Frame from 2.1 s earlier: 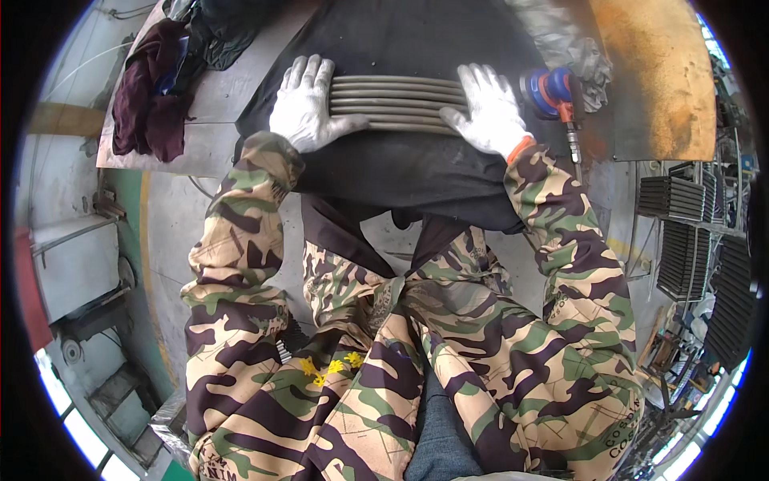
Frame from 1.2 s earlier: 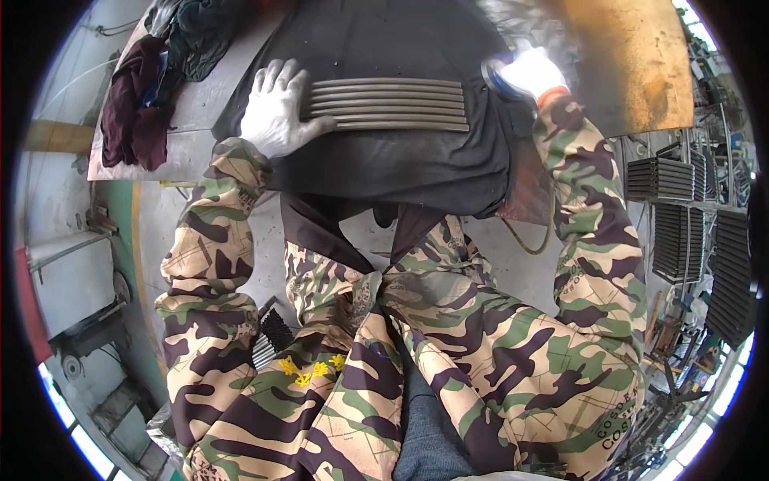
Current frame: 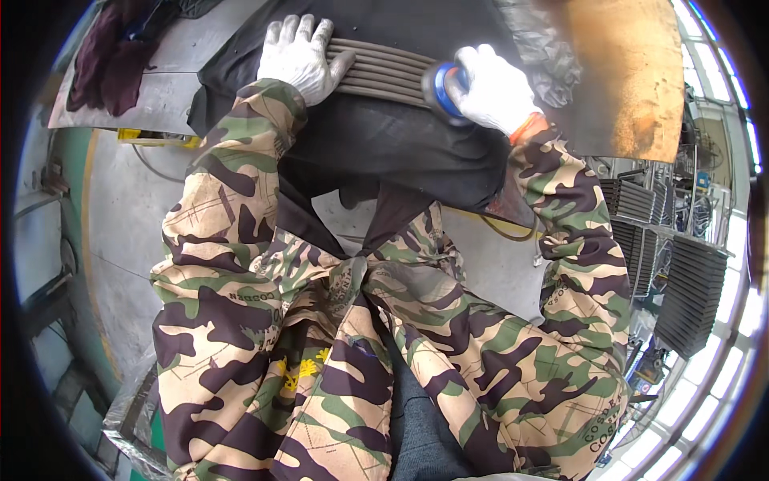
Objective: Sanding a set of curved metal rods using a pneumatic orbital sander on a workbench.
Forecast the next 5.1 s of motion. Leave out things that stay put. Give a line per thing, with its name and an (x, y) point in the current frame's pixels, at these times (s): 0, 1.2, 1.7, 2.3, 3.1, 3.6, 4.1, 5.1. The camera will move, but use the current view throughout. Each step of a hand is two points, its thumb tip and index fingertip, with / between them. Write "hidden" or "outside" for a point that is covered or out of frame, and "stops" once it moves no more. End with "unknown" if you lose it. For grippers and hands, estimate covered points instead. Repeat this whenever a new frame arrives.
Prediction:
set of curved metal rods: (379, 71) (385, 64) (389, 53) (378, 62) (389, 74) (397, 78) (392, 69) (400, 57)
blue pneumatic orbital sander: (452, 93) (449, 75) (476, 81) (461, 91) (470, 90) (472, 84) (455, 94) (438, 62)
left hand: (343, 53)/(325, 20) (344, 27)/outside (330, 21)/outside (323, 39)/(316, 7) (331, 47)/(329, 8) (341, 56)/(328, 13) (358, 41)/(341, 3) (374, 13)/outside
right hand: (450, 81)/(464, 61) (448, 43)/(459, 33) (481, 58)/(493, 46) (470, 72)/(479, 55) (475, 76)/(488, 61) (472, 75)/(488, 61) (460, 80)/(468, 66) (439, 46)/(450, 32)

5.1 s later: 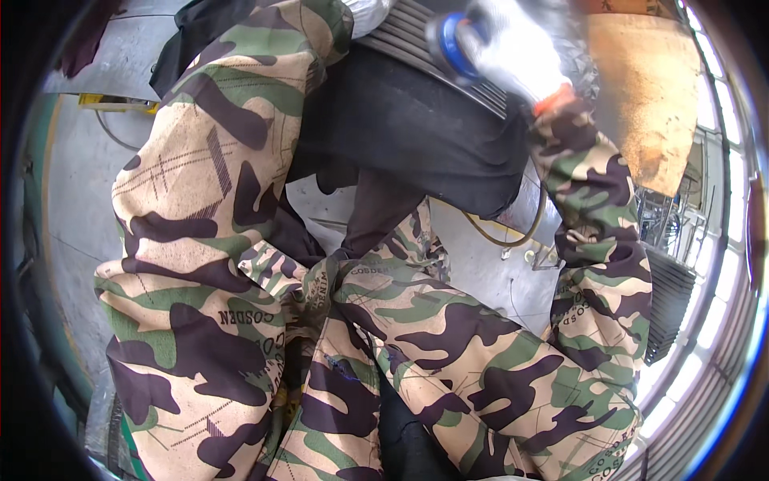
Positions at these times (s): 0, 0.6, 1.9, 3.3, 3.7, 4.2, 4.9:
set of curved metal rods: (411, 36) (417, 44) (395, 52) (397, 52) (394, 48) (392, 43) (389, 37)
blue pneumatic orbital sander: (457, 46) (480, 56) (475, 84) (455, 56) (441, 64) (447, 44) (431, 48)
left hand: outside outside (348, 12)/outside (363, 18)/outside (367, 10)/outside (362, 3)/outside outside
right hand: (460, 27)/(475, 16) (489, 42)/(503, 33) (491, 71)/(497, 55) (456, 40)/(468, 31) (451, 53)/(458, 32) (449, 31)/(450, 12) (439, 33)/(445, 14)

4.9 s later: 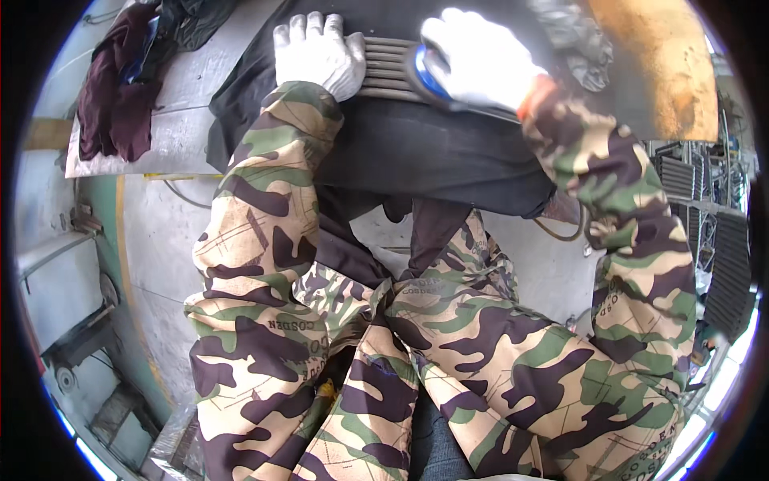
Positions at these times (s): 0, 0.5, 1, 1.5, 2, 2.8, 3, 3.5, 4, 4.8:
set of curved metal rods: (396, 70) (397, 64) (396, 85) (385, 76) (386, 79) (400, 79) (395, 83) (404, 88) (398, 89) (395, 89)
blue pneumatic orbital sander: (431, 72) (429, 61) (432, 69) (419, 83) (420, 70) (469, 92) (470, 99) (490, 100) (486, 109) (474, 96)
left hand: (352, 35)/(334, 16) (361, 30)/(338, 3) (355, 68)/(334, 38) (342, 43)/(335, 35) (352, 48)/(347, 37) (344, 46)/(341, 32) (342, 46)/(326, 26) (355, 76)/(342, 37) (341, 72)/(331, 44) (340, 78)/(325, 49)
right hand: (432, 56)/(431, 36) (431, 45)/(437, 29) (430, 48)/(437, 34) (420, 58)/(426, 45) (417, 51)/(425, 39) (477, 74)/(484, 60) (481, 85)/(488, 70) (490, 94)/(497, 77) (489, 97)/(494, 84) (471, 85)/(476, 71)

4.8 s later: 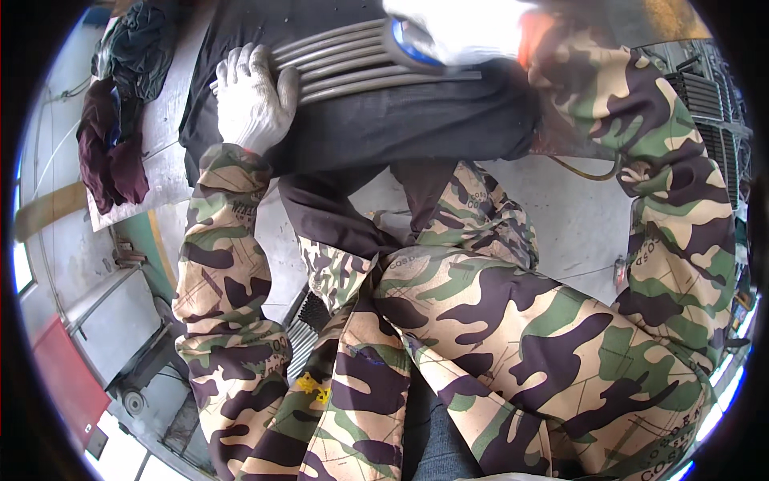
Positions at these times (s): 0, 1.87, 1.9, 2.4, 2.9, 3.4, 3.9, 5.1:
blue pneumatic orbital sander: (415, 42) (353, 42) (356, 42) (351, 67) (348, 32) (396, 37) (420, 41) (426, 53)
left hand: (285, 70)/(261, 49) (300, 55)/(281, 33) (301, 55)/(282, 34) (303, 57)/(282, 33) (280, 62)/(260, 42) (288, 44)/(268, 24) (281, 52)/(260, 30) (292, 61)/(274, 42)
right hand: (407, 32)/(408, 15) (347, 35)/(341, 16) (347, 31)/(346, 14) (345, 42)/(348, 24) (327, 19)/(332, 4) (390, 13)/outside (422, 17)/(424, 1) (426, 36)/(428, 17)

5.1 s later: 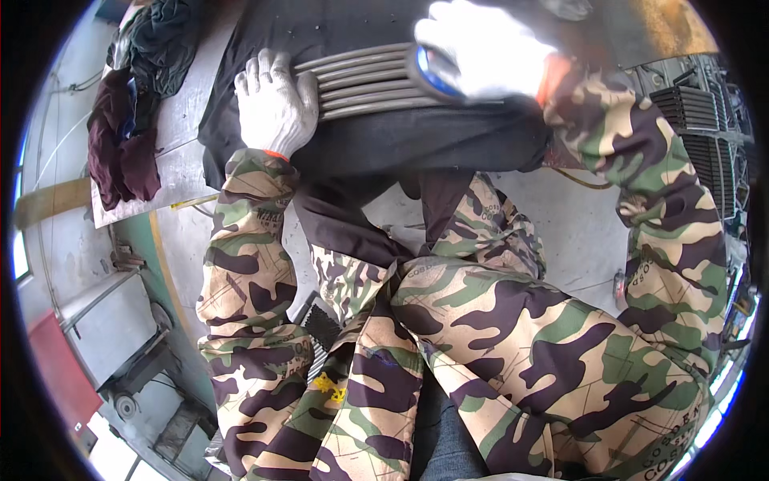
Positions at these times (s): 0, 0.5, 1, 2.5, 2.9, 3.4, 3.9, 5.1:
set of curved metal rods: (367, 81) (351, 83) (353, 78) (360, 76) (356, 76) (352, 89) (366, 79) (355, 76)
blue pneumatic orbital sander: (437, 70) (382, 54) (377, 66) (446, 55) (444, 70) (422, 68) (435, 39) (450, 62)
left hand: (307, 73)/(288, 55) (301, 77)/(284, 53) (312, 60)/(283, 40) (293, 59)/(265, 45) (275, 64)/(252, 48) (275, 81)/(251, 66) (271, 85)/(251, 69) (266, 71)/(252, 58)
right hand: (438, 53)/(439, 35) (377, 44)/(373, 27) (372, 52)/(368, 32) (438, 43)/(436, 25) (445, 51)/(439, 31) (425, 48)/(428, 31) (413, 28)/(416, 10) (447, 51)/(450, 33)

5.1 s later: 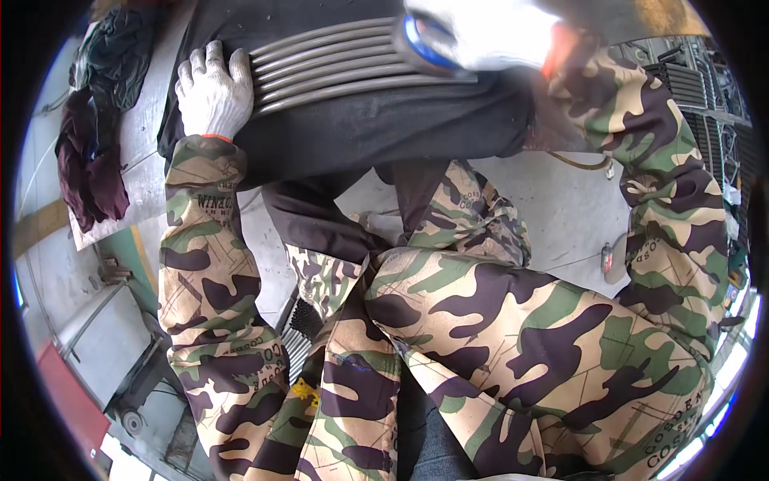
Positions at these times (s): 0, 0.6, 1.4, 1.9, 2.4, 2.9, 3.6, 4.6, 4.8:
set of curved metal rods: (327, 63) (324, 69) (336, 74) (313, 77) (318, 81) (313, 68) (342, 66) (329, 60) (320, 64)
blue pneumatic orbital sander: (428, 42) (424, 63) (427, 40) (340, 75) (310, 52) (327, 68) (377, 38) (392, 30) (359, 52)
left hand: (234, 61)/(220, 48) (234, 73)/(212, 58) (252, 76)/(233, 58) (260, 69)/(240, 47) (258, 73)/(238, 52) (267, 52)/(250, 29) (258, 55)/(240, 37) (241, 47)/(221, 36) (243, 48)/(224, 38)
right hand: (424, 30)/(429, 13) (429, 49)/(427, 29) (421, 31)/(428, 14) (332, 51)/(325, 33) (295, 42)/(297, 26) (307, 51)/(311, 34) (366, 21)/(370, 5) (388, 20)/(393, 5) (356, 33)/(359, 16)

